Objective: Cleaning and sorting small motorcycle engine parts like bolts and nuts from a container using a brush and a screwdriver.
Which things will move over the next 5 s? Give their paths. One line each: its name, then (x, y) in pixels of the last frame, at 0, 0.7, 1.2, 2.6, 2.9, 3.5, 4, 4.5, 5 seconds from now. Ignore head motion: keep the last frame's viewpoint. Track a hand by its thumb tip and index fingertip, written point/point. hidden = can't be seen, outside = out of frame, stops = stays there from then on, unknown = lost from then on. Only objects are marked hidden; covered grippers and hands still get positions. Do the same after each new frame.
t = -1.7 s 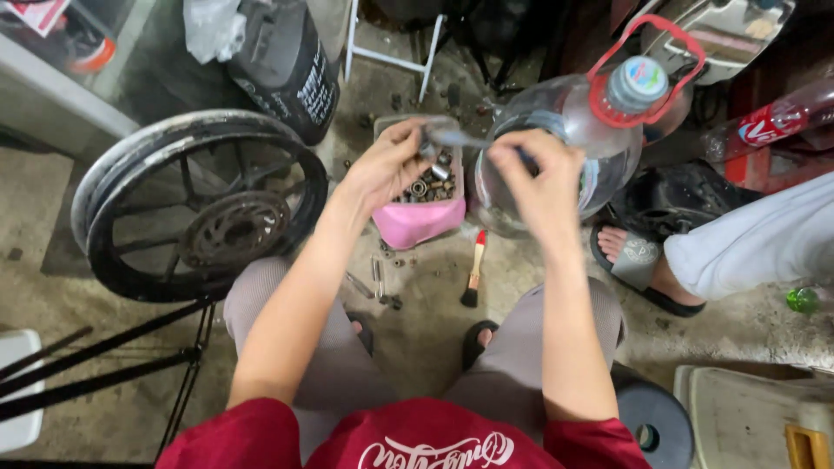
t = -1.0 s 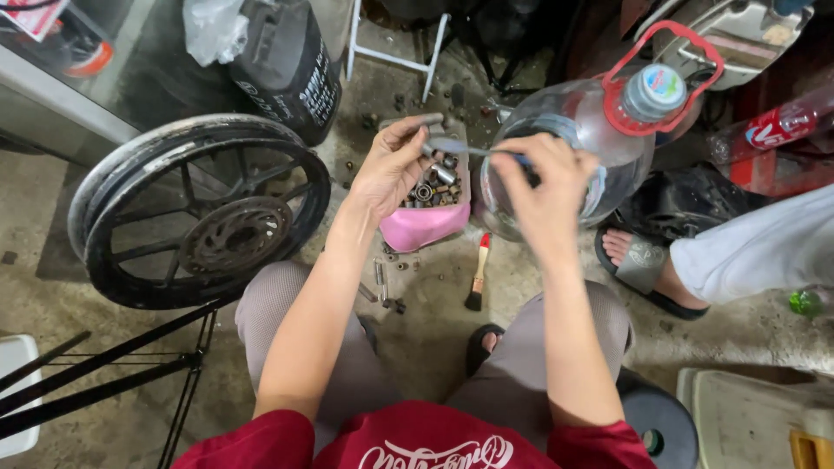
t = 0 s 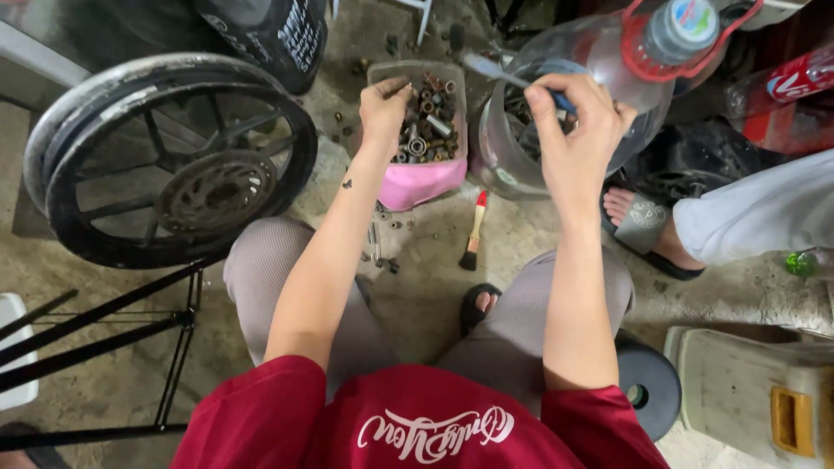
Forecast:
blue toothbrush: (524, 83) (551, 109) (562, 118) (536, 89) (542, 93) (546, 97) (548, 100) (546, 106) (578, 133)
handful of nuts and round rollers: hidden hidden hidden hidden hidden (348, 210) (372, 212) (367, 214) (364, 223)
left hand: (409, 86)/(407, 79) (371, 225)/(346, 219) (375, 197)/(371, 210) (362, 138)/(363, 108) (342, 193)/(326, 172) (343, 208)/(344, 204) (391, 221)/(367, 204) (377, 219)/(368, 210) (375, 213)/(370, 227)
right hand: (529, 86)/(530, 97) (562, 104)/(554, 110) (571, 114)/(564, 121) (541, 95)/(532, 94) (548, 99)/(537, 95) (550, 101)/(539, 95) (554, 105)/(544, 97) (551, 113)/(543, 104) (553, 102)/(558, 137)

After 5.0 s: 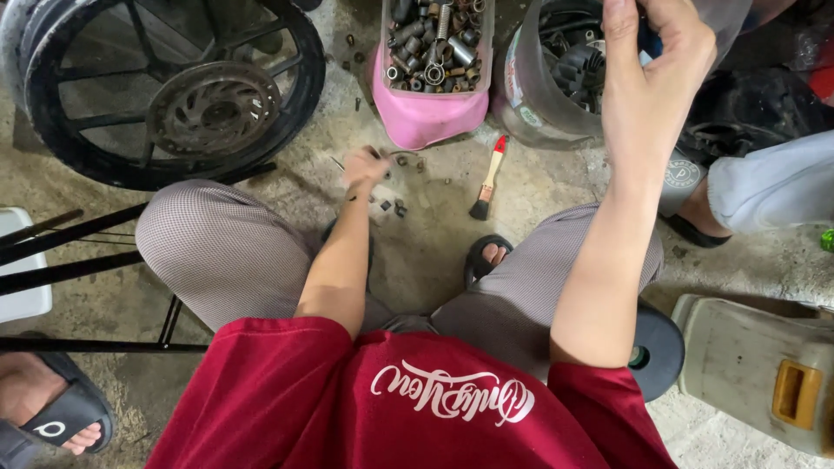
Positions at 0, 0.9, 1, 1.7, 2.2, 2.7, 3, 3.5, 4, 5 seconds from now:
blue toothbrush: (644, 29) (644, 33) (642, 35) (643, 36) outside outside outside outside outside outside
handful of nuts and round rollers: (377, 159) (393, 157) (400, 160) (409, 158) (421, 127) (449, 57) outside (447, 13) (440, 31) (437, 8)
left hand: (389, 149)/(383, 164) (414, 158)/(394, 160) (418, 162)/(397, 165) (425, 155)/(417, 156) (441, 164)/(428, 171) (454, 31)/(475, 24) outside outside outside outside
right hand: outside/(616, 38) outside/(617, 42) outside/(626, 47) outside/(626, 46) outside outside outside outside (518, 4)/outside outside

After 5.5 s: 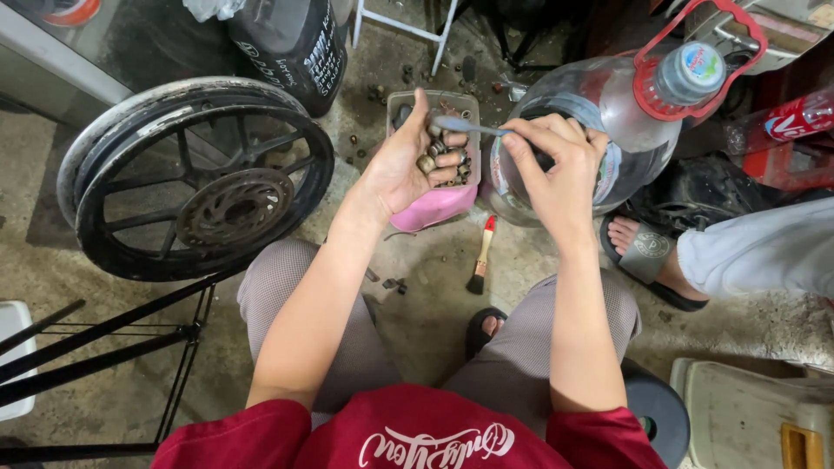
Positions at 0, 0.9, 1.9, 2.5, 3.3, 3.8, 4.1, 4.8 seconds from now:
blue toothbrush: (495, 132) (520, 124) (543, 120) (513, 125) (512, 123) (516, 121) (520, 119) (508, 128)
handful of nuts and round rollers: (431, 151) (438, 145) (416, 139) (432, 135) (416, 124) (435, 117) (416, 118) (438, 123)
left hand: (427, 90)/(455, 128) (447, 104)/(445, 154) (415, 125)/(420, 121) (438, 97)/(448, 119) (417, 119)/(415, 114) (443, 111)/(449, 90) (431, 116)/(425, 99) (440, 100)/(451, 106)
right hand: (505, 135)/(501, 130) (532, 129)/(531, 125) (552, 127)/(551, 120) (523, 129)/(517, 125) (521, 127)/(520, 121) (528, 126)/(526, 121) (530, 123)/(527, 120) (514, 133)/(511, 122)

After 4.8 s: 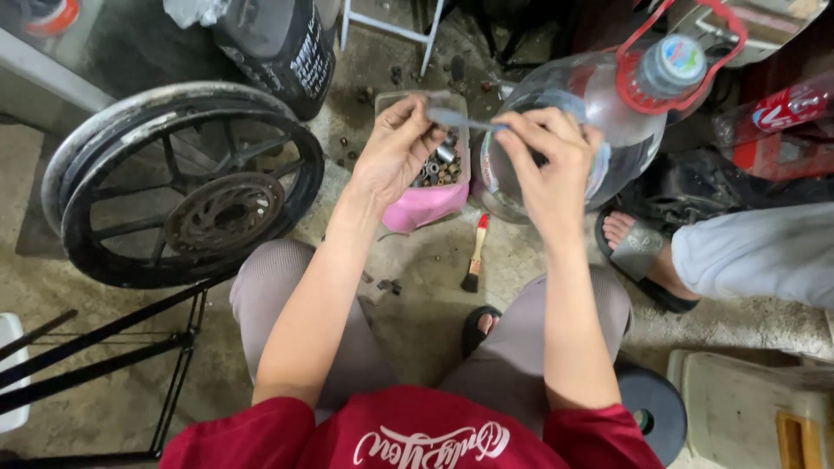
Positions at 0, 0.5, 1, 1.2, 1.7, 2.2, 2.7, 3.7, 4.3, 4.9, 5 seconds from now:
blue toothbrush: (490, 126) (534, 101) (517, 111) (530, 114) (538, 120) (547, 124) (539, 123) (543, 125) (529, 125) (541, 129) (547, 124)
handful of dark metal bushings: (390, 285) (390, 285) (390, 285) (390, 285) (395, 271) (398, 263) (406, 265) (430, 254) (429, 257) (436, 253) (450, 251)
left hand: (423, 100)/(434, 106) (451, 123)/(440, 77) (445, 124)/(403, 71) (419, 140)/(415, 108) (412, 275)/(412, 278) (402, 272)/(400, 262) (401, 279)/(407, 262) (435, 276)/(427, 257) (429, 283)/(425, 260) (435, 269)/(434, 250) (455, 256)/(454, 241)
right hand: (496, 131)/(493, 121) (545, 110)/(539, 101) (524, 116)/(528, 116) (539, 120)/(535, 115) (541, 124)/(536, 118) (551, 130)/(548, 120) (546, 132)/(544, 124) (555, 135)/(549, 127) (540, 133)/(534, 125) (552, 135)/(544, 130) (558, 133)/(550, 129)

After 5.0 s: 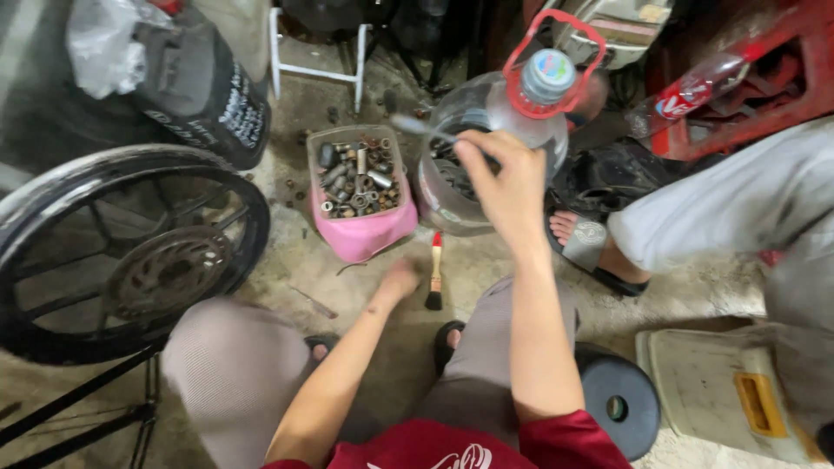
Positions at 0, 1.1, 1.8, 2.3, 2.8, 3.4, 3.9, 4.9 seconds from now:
blue toothbrush: (448, 137) (413, 121) (449, 107) (402, 145) (434, 132) (431, 122) (409, 132) (431, 135)
handful of dark metal bushings: (407, 270) (313, 138) (265, 124) (323, 147) (339, 155) (339, 138) (327, 135) (326, 168)
left hand: (417, 275)/(415, 261) (336, 121)/(362, 150) (325, 122)/(345, 115) (373, 161)/(352, 138) (365, 147)/(363, 159) (354, 137)/(372, 139) (343, 132)/(356, 132) (343, 174)/(342, 144)
right hand: (459, 143)/(453, 141) (421, 118)/(425, 125) (460, 108)/(457, 116) (407, 141)/(415, 145) (439, 127)/(445, 138) (440, 121)/(442, 129) (415, 130)/(421, 137) (442, 134)/(441, 159)

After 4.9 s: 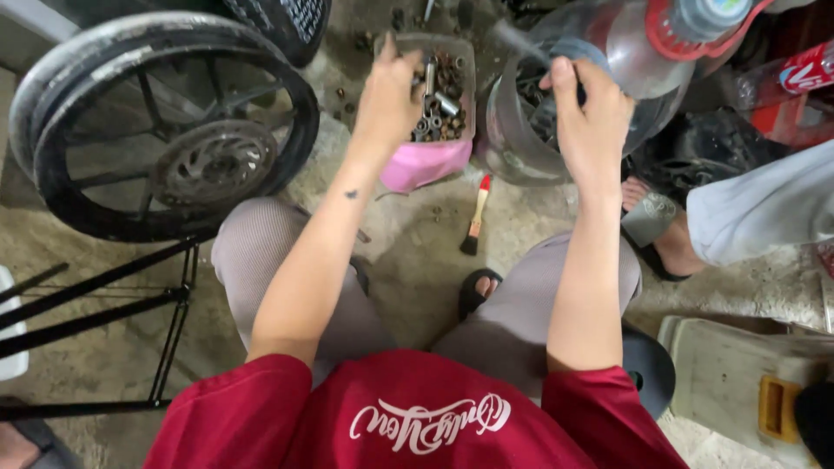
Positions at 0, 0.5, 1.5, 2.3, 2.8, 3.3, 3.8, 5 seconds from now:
blue toothbrush: (545, 59) (428, 193) (428, 212) (424, 207) (446, 92) (440, 93) (444, 85) (449, 59)
small screwdriver: (362, 236) (362, 236) (346, 226) (339, 169) (377, 89) (399, 97) (410, 87) (383, 76)
left hand: (415, 90)/(421, 52) (314, 165)/(327, 160) (342, 237)/(357, 231) (332, 183)/(344, 179) (358, 113)/(387, 103) (360, 99)/(381, 89) (337, 152)/(340, 147) (354, 165)/(341, 129)
right hand: (563, 59)/(545, 91) (460, 198)/(454, 210) (428, 221)/(433, 205) (415, 222)/(414, 218) (429, 111)/(432, 101) (436, 109)/(440, 106) (439, 101)/(440, 110) (431, 71)/(432, 73)

